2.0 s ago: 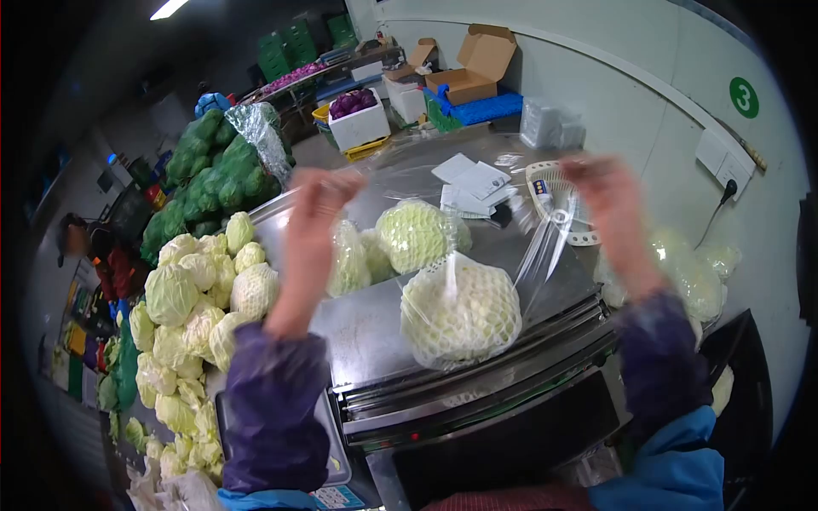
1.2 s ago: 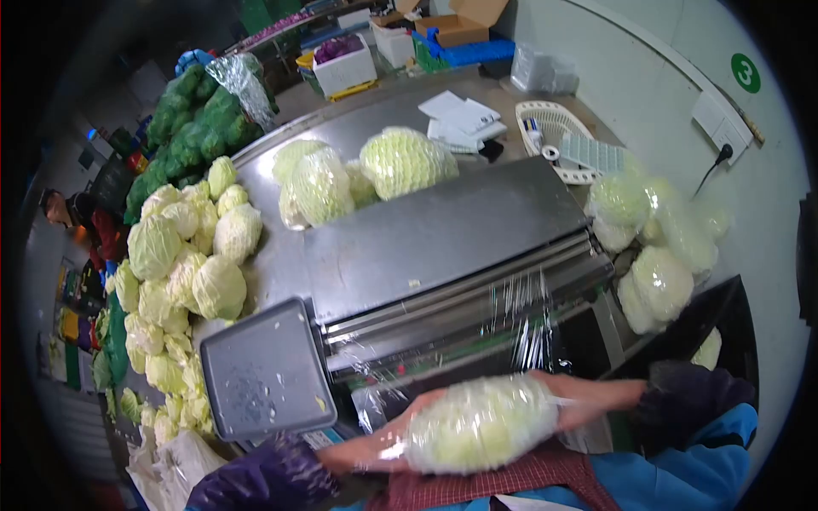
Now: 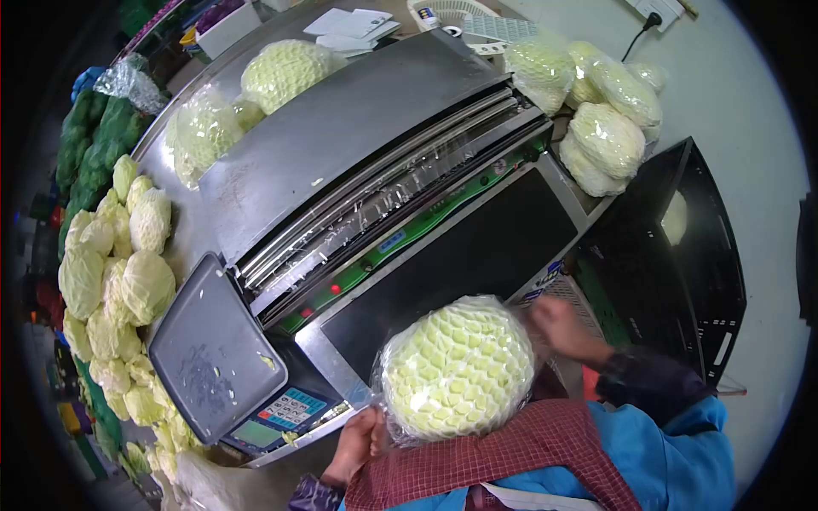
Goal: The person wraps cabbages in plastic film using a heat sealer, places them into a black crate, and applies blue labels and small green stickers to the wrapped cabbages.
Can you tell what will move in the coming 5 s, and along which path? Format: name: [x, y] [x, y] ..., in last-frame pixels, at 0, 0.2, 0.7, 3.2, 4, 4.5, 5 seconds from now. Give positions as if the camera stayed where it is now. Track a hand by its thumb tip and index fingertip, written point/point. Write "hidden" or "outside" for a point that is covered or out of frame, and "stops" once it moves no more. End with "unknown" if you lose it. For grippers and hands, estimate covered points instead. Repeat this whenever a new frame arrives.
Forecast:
cabbage in foam net: [456, 370] [457, 368] [723, 309] hidden hidden hidden hidden
pale cabbage in foam net: [150, 220] [150, 220] hidden [137, 200] [316, 119] [301, 121] [301, 121]
clear plastic film: [371, 215] [371, 215] [371, 215] [371, 215] [368, 214] [367, 214] [202, 25]
left hand: [374, 405]/[382, 418] [418, 382]/[418, 385] [658, 272]/[650, 264] [129, 213]/[134, 219] [254, 137]/[281, 127] [264, 275]/[270, 259] unknown
right hand: [529, 314]/[533, 321] [468, 363]/[468, 364] [696, 357]/[669, 274] [675, 250]/[672, 254] [342, 69]/[344, 59] [468, 137]/[455, 127] outside

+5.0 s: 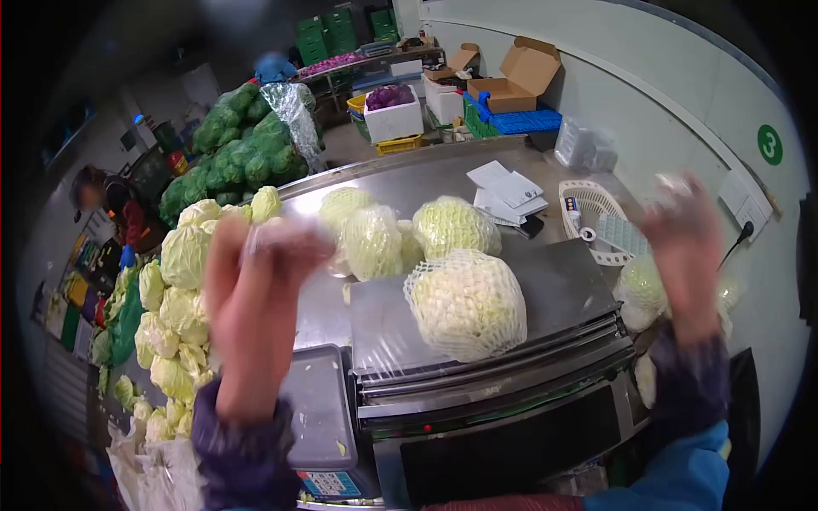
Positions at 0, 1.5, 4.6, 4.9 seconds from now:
pale cabbage in foam net: [467, 304] [506, 495] hidden hidden
clear plastic film: [473, 275] [490, 391] stops
left hand: [276, 241]/[291, 242] [419, 493]/[439, 494] unknown
right hand: [670, 192]/[653, 192] [587, 473]/[575, 480] unknown

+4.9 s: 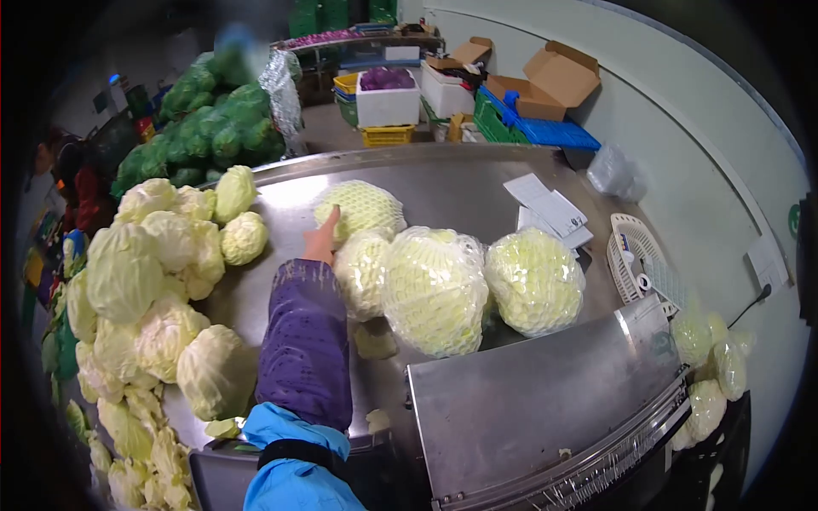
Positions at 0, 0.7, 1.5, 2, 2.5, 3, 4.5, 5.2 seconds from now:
large green cabbage in foam net: [360, 211] [293, 190] [662, 401] [632, 408] [632, 408] [621, 405] outside outside
clear plastic film: [577, 474] [577, 474] [572, 468] [568, 464] [738, 430] [570, 420] [591, 472] hidden
left hand: [356, 239]/[327, 215] [270, 199]/[261, 210] [589, 450]/[663, 424] outside/[522, 505] unknown

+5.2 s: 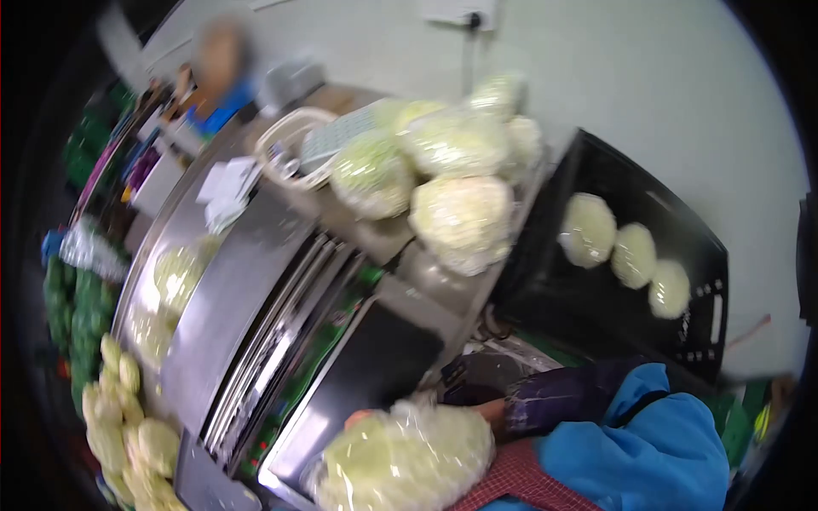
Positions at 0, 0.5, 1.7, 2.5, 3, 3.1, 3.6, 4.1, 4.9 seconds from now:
large green cabbage in foam net: [404, 460] [479, 406] [565, 282] stops
film-wrapped cabbage: [458, 143] [458, 143] [467, 121] [612, 321] [619, 317] stops
strip of blue labels: hidden hidden [463, 377] [463, 377] [469, 379] [499, 384] [583, 406] [544, 429] [592, 365]
blue and white label: hidden hidden hidden hidden hidden hidden [579, 433] [627, 214] [594, 225]
left hand: [408, 424]/[417, 413] [479, 422]/[480, 405] [460, 112]/[448, 118] [492, 379]/[487, 375] [458, 370]/[467, 373] [484, 376]/[494, 376] [595, 425]/[588, 398] [537, 502]/[530, 501] [600, 371]/[565, 336]
right hand: [408, 456]/[382, 448] [586, 422]/[561, 367] [618, 264]/[609, 263] [639, 307]/[624, 309] [650, 285]/[646, 272] [655, 286]/[648, 273] [602, 418]/[606, 412] [640, 206]/[639, 202] [606, 367]/[598, 360]

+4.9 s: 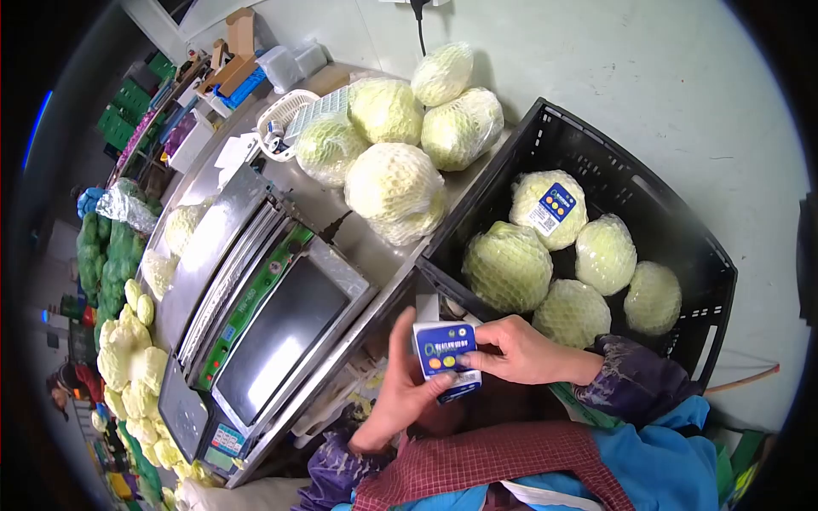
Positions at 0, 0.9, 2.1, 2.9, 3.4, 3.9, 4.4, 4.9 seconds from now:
strip of blue labels: [442, 355] [415, 349] [454, 331] [457, 338] [498, 347] [284, 351] [422, 348] [511, 368]
blue and white label: [447, 356] [503, 282] stops
blue and white label: hidden hidden [474, 352] [484, 372] [546, 341] [578, 322] stops
blue and white label: hidden hidden hidden hidden hidden hidden [470, 435] [643, 326]
left hand: [449, 366]/[420, 315] [421, 356]/[396, 333] [434, 328]/[416, 298] [440, 340]/[437, 301] [457, 339]/[464, 322] [189, 372]/[184, 358] [382, 349]/[374, 299] [495, 347]/[511, 337]
right hand: [464, 365]/[466, 355] [515, 276]/[522, 256] [620, 259]/[633, 248] [486, 371]/[486, 363] [541, 355]/[554, 345] [596, 308]/[601, 288] [454, 404]/[452, 387] [522, 374]/[533, 359]

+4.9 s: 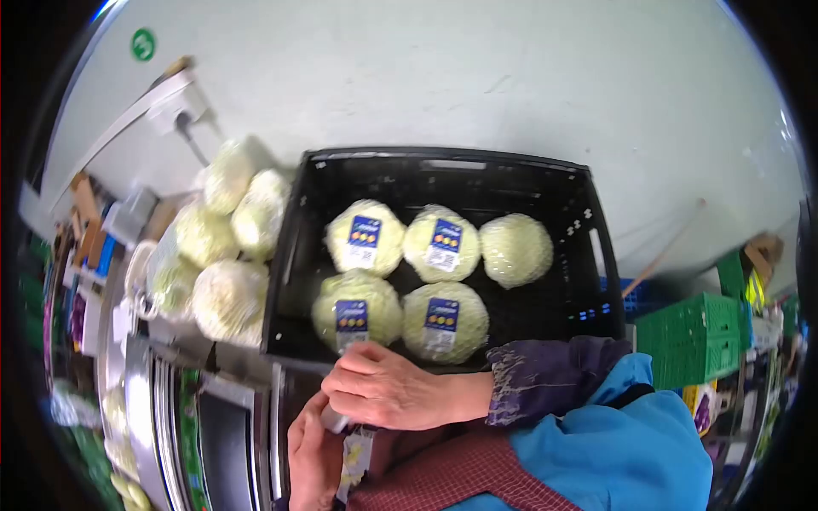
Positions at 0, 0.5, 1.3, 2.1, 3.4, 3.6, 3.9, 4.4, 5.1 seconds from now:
small film-wrapped cabbage: [229, 176] [229, 176] [229, 176] [229, 176] [135, 220] [97, 330] [110, 384] stops
strip of blue labels: [335, 416] [317, 394] [245, 484] [193, 415] [185, 426] [179, 429] [179, 447] [174, 450] [159, 490]
blue and white label: [455, 310] [521, 240] [342, 427] hidden hidden hidden hidden hidden hidden
blue and white label: hidden hidden [268, 475] [172, 377] [201, 302] [201, 302] [201, 302] [201, 302] hidden
blue and white label: hidden hidden hidden hidden hidden hidden [187, 450] [174, 449] [116, 379]
left hand: [313, 406]/[334, 389] [303, 394]/[274, 367] [230, 482]/[215, 460] [184, 418]/[179, 408] [183, 430]/[174, 418] [178, 432]/[169, 422] [179, 448]/[167, 443] [163, 453]/[169, 436] [152, 486]/[141, 484]
right hand: [354, 415]/[347, 402] [527, 231]/[524, 211] [263, 483]/[259, 472] [152, 363]/[143, 349] [152, 221]/[121, 208] [120, 321]/[91, 316] [128, 385]/[111, 390] [163, 443]/[153, 439] [104, 367]/[99, 355]

